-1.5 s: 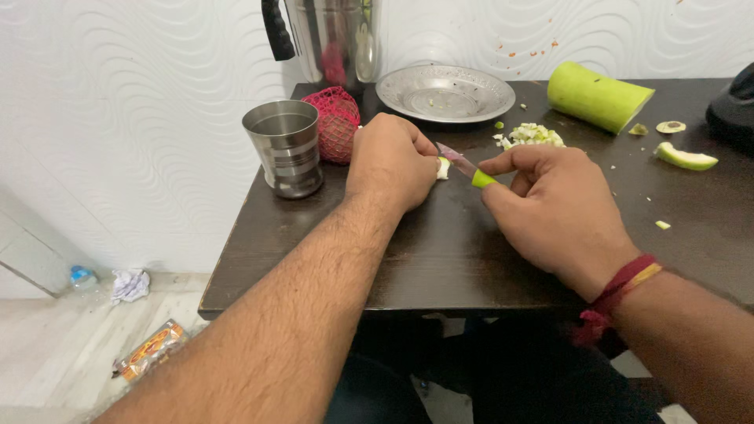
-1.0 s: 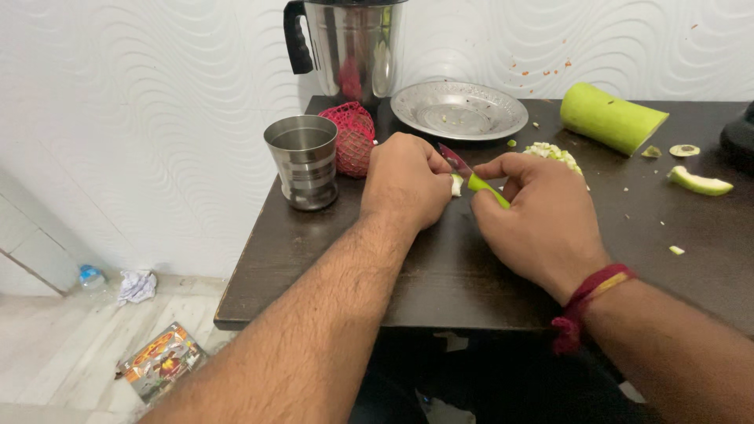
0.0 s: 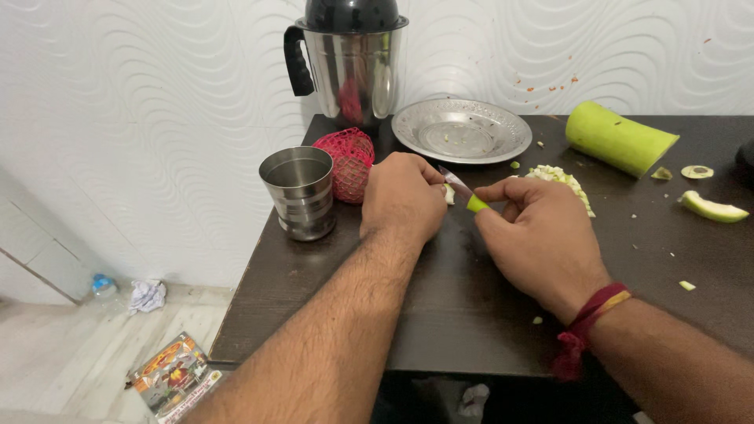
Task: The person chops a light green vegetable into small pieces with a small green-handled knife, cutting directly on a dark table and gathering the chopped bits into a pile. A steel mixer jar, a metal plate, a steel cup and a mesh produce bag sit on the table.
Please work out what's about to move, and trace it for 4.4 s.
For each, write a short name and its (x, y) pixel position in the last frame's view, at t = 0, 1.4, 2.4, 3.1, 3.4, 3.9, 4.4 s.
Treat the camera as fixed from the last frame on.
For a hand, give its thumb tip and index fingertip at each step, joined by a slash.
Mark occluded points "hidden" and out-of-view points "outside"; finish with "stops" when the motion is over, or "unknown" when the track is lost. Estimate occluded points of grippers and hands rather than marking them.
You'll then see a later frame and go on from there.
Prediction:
small green-handled knife: (476, 203) (510, 249) (506, 222) (515, 225) (503, 227) (500, 234) (502, 224)
left hand: (443, 192)/(439, 185) (430, 194)/(428, 181) (448, 201)/(452, 194) (448, 204)/(449, 196) (454, 203)/(451, 195) stops
right hand: (486, 217)/(480, 201) (514, 268)/(513, 248) (515, 234)/(513, 213) (527, 243)/(517, 217) (511, 242)/(512, 221) (510, 250)/(508, 234) (507, 240)/(507, 220)

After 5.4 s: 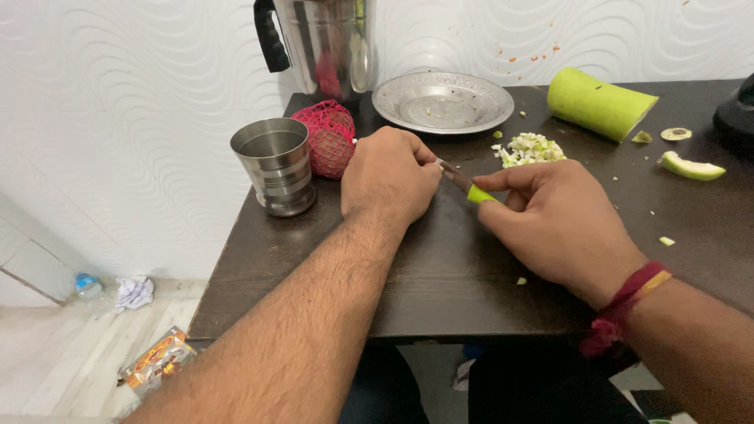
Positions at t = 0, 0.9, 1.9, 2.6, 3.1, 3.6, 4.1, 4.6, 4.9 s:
small green-handled knife: (476, 193) (472, 195) (482, 205) (533, 216) (537, 184) (491, 185) (486, 183) (483, 183) (479, 196)
left hand: (434, 171)/(430, 165) (429, 171)/(429, 168) (425, 170)/(430, 168) (419, 176)/(428, 169) (419, 178)/(427, 172) (427, 177)/(426, 172) (436, 180)/(429, 175) stops
right hand: (485, 213)/(481, 190) (473, 208)/(476, 188) (502, 227)/(495, 202) (553, 211)/(545, 225) (554, 199)/(554, 183) (507, 199)/(497, 171) (497, 200)/(490, 175) (494, 200)/(485, 175) (484, 214)/(480, 198)

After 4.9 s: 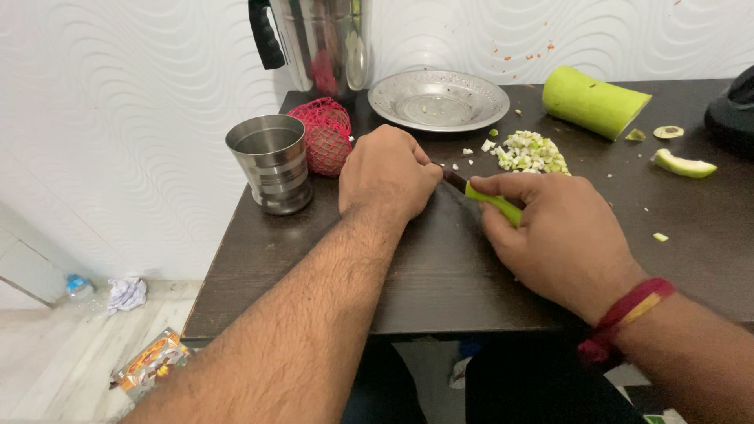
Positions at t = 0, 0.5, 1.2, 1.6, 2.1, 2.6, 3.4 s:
small green-handled knife: (476, 192) (485, 190) (487, 184) (482, 191) (480, 196) (499, 179) (495, 183)
left hand: (433, 175)/(425, 170) (428, 173)/(426, 171) (423, 169)/(424, 171) (423, 171)/(424, 173) (420, 171)/(425, 172) (435, 175)/(446, 166) (430, 172)/(431, 153)
right hand: (481, 210)/(477, 194) (498, 206)/(493, 185) (503, 204)/(494, 177) (490, 208)/(488, 187) (489, 213)/(487, 197) (519, 197)/(509, 177) (512, 201)/(505, 178)

